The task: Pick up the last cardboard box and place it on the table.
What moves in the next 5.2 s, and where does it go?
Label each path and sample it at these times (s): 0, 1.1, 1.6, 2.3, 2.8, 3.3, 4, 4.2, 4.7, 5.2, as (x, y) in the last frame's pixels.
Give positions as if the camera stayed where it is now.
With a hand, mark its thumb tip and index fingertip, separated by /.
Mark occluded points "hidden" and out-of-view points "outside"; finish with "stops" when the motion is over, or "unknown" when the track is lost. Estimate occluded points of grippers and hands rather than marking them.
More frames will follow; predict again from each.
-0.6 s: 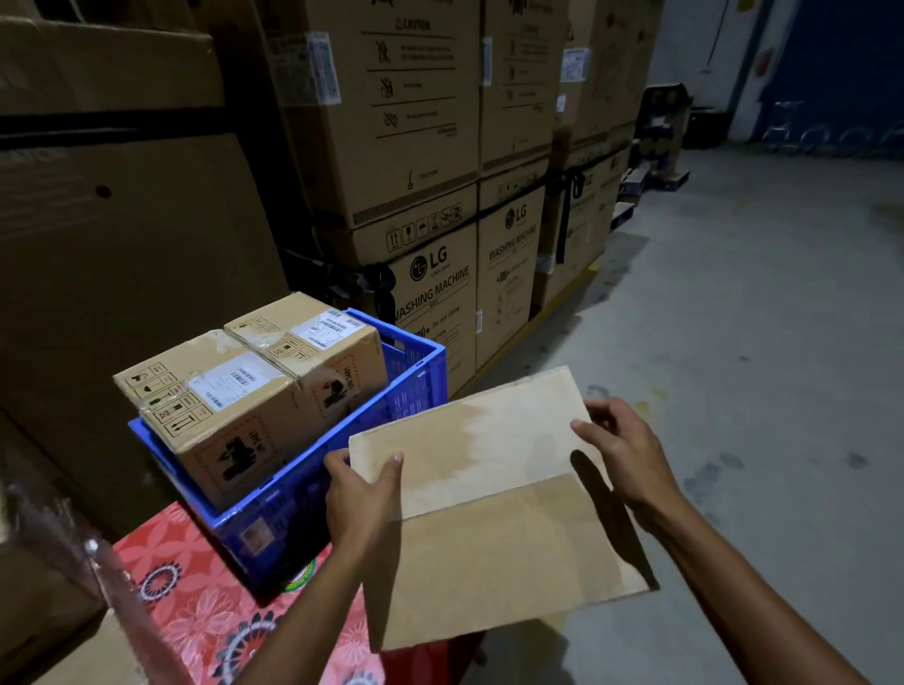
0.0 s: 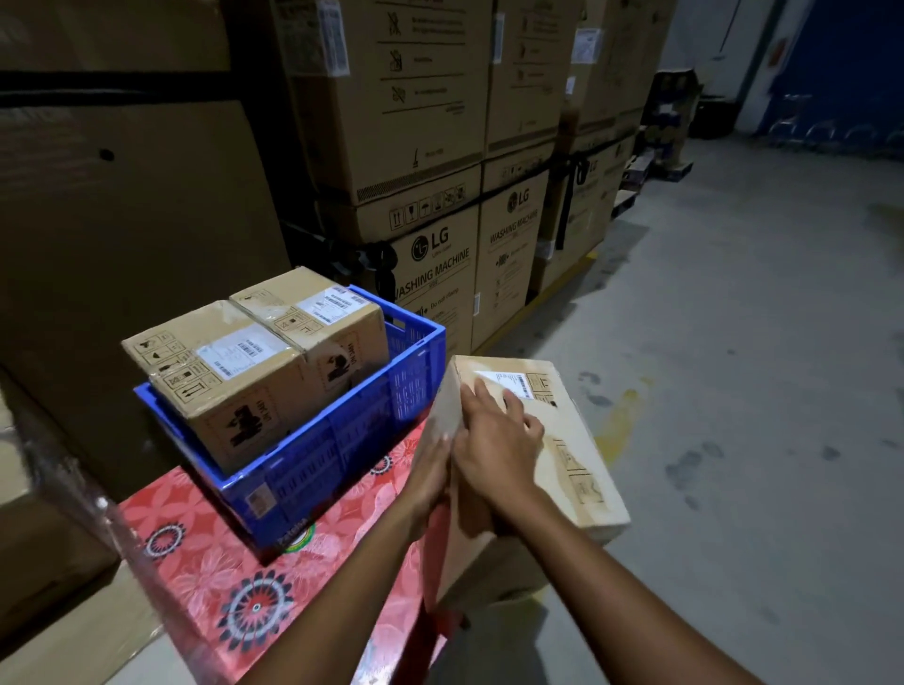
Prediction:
taped brown PICO cardboard box: (517, 480) (488, 485) (486, 480) (482, 472) (494, 464) (489, 474) (494, 465) (497, 432) (483, 429) (482, 442)
left hand: (445, 432)/(453, 432) (463, 468)/(447, 410) (456, 409)/(445, 398) (467, 387)/(454, 378) (413, 346)/(436, 369) (413, 440)/(454, 443) (416, 348)/(462, 383) (403, 328)/(454, 344) (404, 417)/(436, 412) (458, 415)/(461, 413)
right hand: (450, 426)/(452, 386) (514, 468)/(515, 428) (507, 410)/(511, 407) (491, 388)/(495, 392) (574, 357)/(541, 385) (560, 443)/(533, 456) (545, 362)/(502, 396) (564, 341)/(520, 365) (559, 421)/(527, 428) (497, 412)/(511, 400)

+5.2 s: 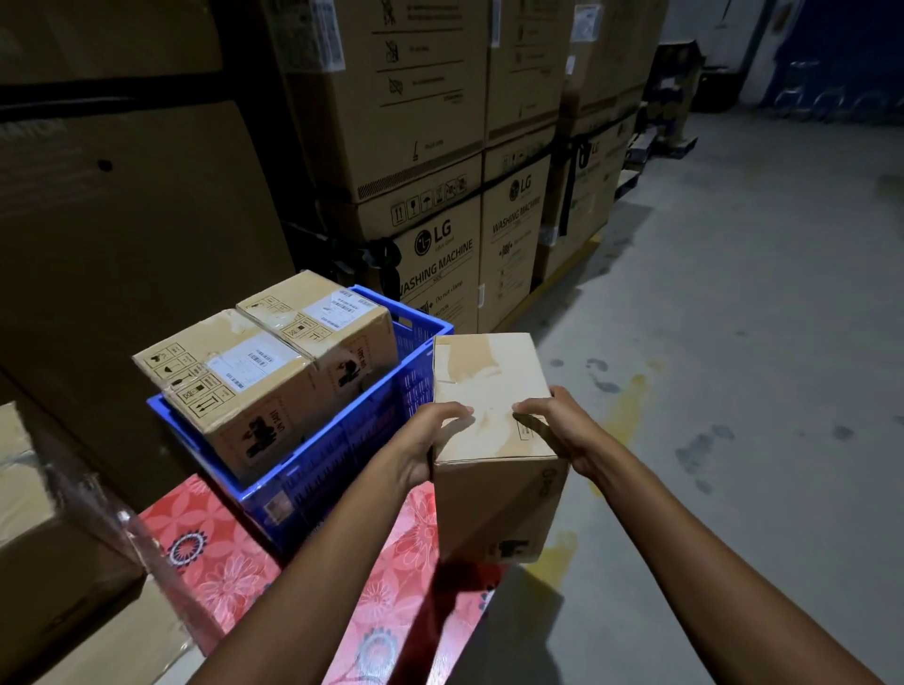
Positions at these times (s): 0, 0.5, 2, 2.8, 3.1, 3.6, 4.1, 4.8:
taped brown PICO cardboard box: (497, 445) (496, 442) (541, 441) (604, 472) (538, 475) (428, 468) outside outside
left hand: (473, 420)/(475, 416) (473, 426)/(477, 411) (523, 367)/(507, 362) (547, 461)/(517, 430) (483, 478)/(446, 451) (337, 521)/(266, 497) outside outside
right hand: (511, 415)/(524, 400) (505, 423)/(518, 406) (514, 380)/(550, 382) (684, 450)/(678, 444) (596, 442)/(595, 426) (485, 418)/(482, 383) (169, 575)/(171, 531) outside/(86, 607)

